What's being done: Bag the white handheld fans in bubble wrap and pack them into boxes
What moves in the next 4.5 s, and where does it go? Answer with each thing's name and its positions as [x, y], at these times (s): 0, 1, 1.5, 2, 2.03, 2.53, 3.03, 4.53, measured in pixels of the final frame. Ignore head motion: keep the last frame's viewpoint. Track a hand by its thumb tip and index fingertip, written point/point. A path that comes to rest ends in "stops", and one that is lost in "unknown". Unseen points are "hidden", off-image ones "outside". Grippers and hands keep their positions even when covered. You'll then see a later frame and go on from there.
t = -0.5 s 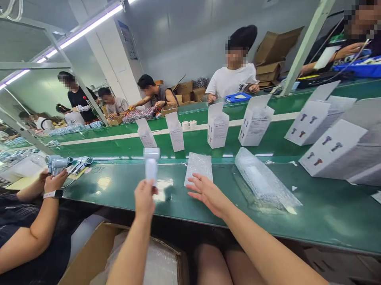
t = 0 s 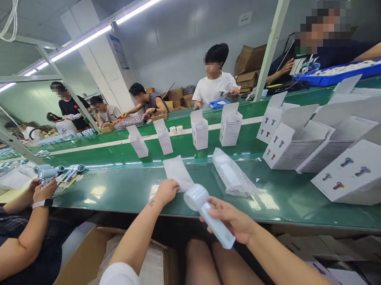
pale blue-white handheld fan: [208, 214] outside outside outside outside outside outside [180, 153]
bubble wrap bag: [178, 173] [180, 237] [204, 256] outside outside outside outside [179, 153]
white product box: hidden hidden hidden hidden hidden hidden outside [190, 175]
left hand: [179, 188]/[181, 190] [196, 281]/[205, 282] outside outside outside outside [269, 260]/[245, 250] [159, 141]/[161, 148]
right hand: [208, 208]/[200, 196] [222, 280]/[205, 247] outside outside outside outside outside [191, 175]/[193, 154]

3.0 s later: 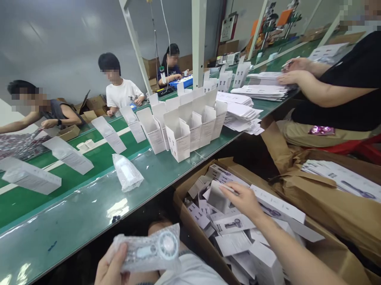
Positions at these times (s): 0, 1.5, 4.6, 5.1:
pale blue-white handheld fan: [149, 249] [37, 189] hidden hidden
bubble wrap bag: [148, 250] [44, 187] hidden hidden
white product box: [219, 198] [92, 195] outside outside
left hand: [123, 239]/[123, 239] outside [105, 197]/[115, 185] [123, 180]/[128, 172]
right hand: [219, 187]/[219, 189] [71, 201]/[74, 178] unknown

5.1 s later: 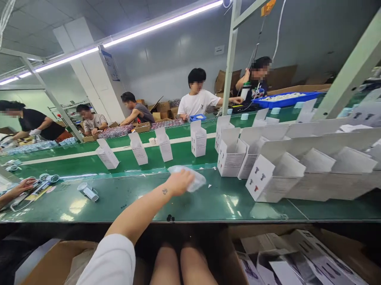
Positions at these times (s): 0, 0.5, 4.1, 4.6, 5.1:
pale blue-white handheld fan: [192, 179] [126, 189] hidden hidden hidden
bubble wrap bag: [192, 179] [126, 189] hidden hidden hidden
pale blue-white handheld fan: [88, 192] [88, 192] [90, 199] [146, 208] [159, 204]
left hand: [186, 185]/[192, 179] [121, 175]/[121, 168] [96, 201]/[93, 201] [142, 226]/[146, 214] [154, 221]/[158, 216]

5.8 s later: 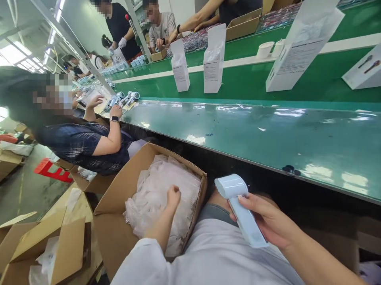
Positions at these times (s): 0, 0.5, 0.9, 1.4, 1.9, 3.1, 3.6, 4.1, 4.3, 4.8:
pale blue-white handheld fan: [240, 207] [225, 210] [188, 214] [195, 219] [202, 218] [281, 248] [380, 276] outside outside outside
bubble wrap bag: hidden [178, 191] [163, 194] [166, 195] [176, 195] [277, 248] outside outside outside outside
left hand: [177, 192]/[176, 189] [178, 205]/[179, 206] [172, 207]/[172, 209] [173, 215]/[175, 210] [189, 216]/[194, 213] [279, 261]/[287, 228] outside/[355, 242] unknown
right hand: [238, 199]/[232, 195] [216, 198]/[213, 196] [177, 211]/[178, 204] [183, 209]/[189, 204] [192, 205]/[196, 207] [281, 260]/[277, 247] unknown

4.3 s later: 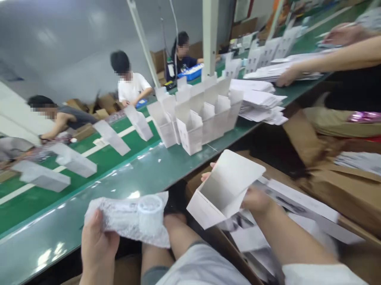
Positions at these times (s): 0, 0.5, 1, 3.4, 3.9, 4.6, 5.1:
pale blue-white handheld fan: [129, 218] [78, 176] [67, 184] hidden hidden hidden hidden
bubble wrap bag: [129, 219] [79, 177] [68, 184] hidden hidden hidden hidden
white product box: [209, 212] [100, 203] [96, 208] hidden [14, 209] stops
left hand: [97, 206]/[102, 202] [42, 179]/[51, 177] [33, 185]/[39, 184] unknown

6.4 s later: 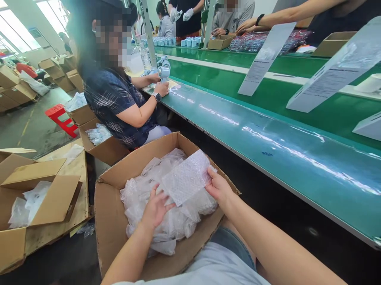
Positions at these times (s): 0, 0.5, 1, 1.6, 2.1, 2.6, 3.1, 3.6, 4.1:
bubble wrap bag: [186, 178] [191, 199] [196, 183] hidden hidden hidden hidden hidden hidden
bubble wrap bag: hidden hidden [174, 159] [194, 186] [190, 174] [189, 190] [194, 192] [198, 183] [195, 182]
left hand: [169, 194]/[172, 199] [189, 186]/[186, 184] [179, 162]/[179, 162] [191, 223]/[195, 219] [180, 180]/[173, 175] [183, 199]/[179, 185] [188, 195]/[187, 191] [196, 197]/[194, 200] [169, 171]/[170, 170]
right hand: [204, 167]/[204, 166] [198, 193]/[191, 189] [191, 213]/[194, 202] [191, 172]/[191, 168] [202, 172]/[205, 171] [195, 197]/[192, 196] [192, 177]/[194, 175] [196, 197]/[191, 187] [187, 183]/[190, 178]

